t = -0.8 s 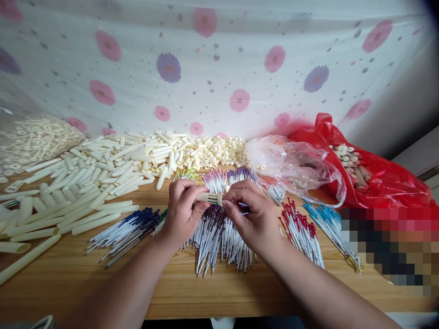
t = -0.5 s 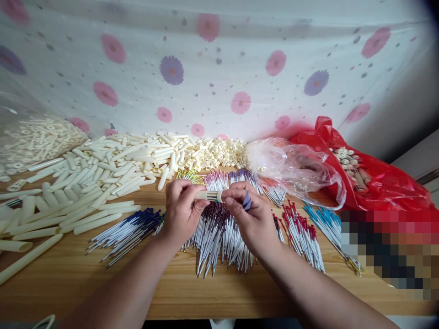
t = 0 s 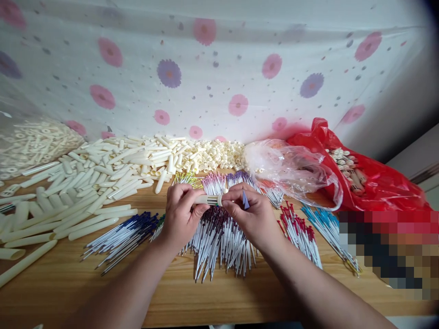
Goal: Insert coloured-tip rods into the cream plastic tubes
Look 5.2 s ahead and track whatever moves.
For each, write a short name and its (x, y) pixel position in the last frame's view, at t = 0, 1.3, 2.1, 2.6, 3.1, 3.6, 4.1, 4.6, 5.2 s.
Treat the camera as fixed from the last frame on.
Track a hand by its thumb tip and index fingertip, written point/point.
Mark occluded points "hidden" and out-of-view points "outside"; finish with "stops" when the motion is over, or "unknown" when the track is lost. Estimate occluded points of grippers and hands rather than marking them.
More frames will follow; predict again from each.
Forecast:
cream plastic tube with coloured rods: (207, 199) (210, 200) (213, 203) (214, 203) (212, 202) (213, 203) (197, 187) (193, 201) (196, 202)
purple-tipped white rod: (240, 200) (226, 201) (230, 202) (228, 203) (228, 202) (228, 202) hidden hidden hidden
left hand: (208, 205)/(205, 195) (204, 206)/(212, 201) (207, 206)/(214, 206) (212, 209)/(216, 203) (210, 206)/(215, 204) (212, 208)/(216, 207) (192, 194)/(205, 198) (209, 207)/(206, 211) (211, 208)/(208, 211)
right hand: (225, 202)/(222, 206) (236, 206)/(228, 200) (243, 207)/(234, 204) (241, 206)/(234, 209) (241, 207)/(236, 207) (240, 205)/(237, 210) (257, 187)/(253, 185) (322, 220)/(321, 220) (299, 218)/(296, 216)

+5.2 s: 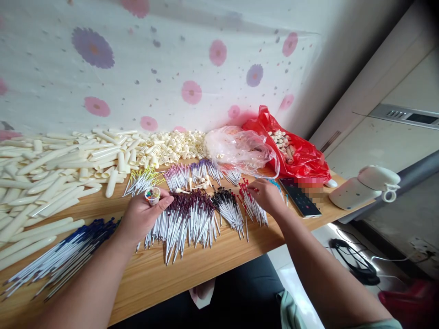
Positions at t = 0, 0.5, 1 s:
right hand: (250, 189)/(248, 189) (222, 205)/(225, 207) (231, 198)/(233, 202)

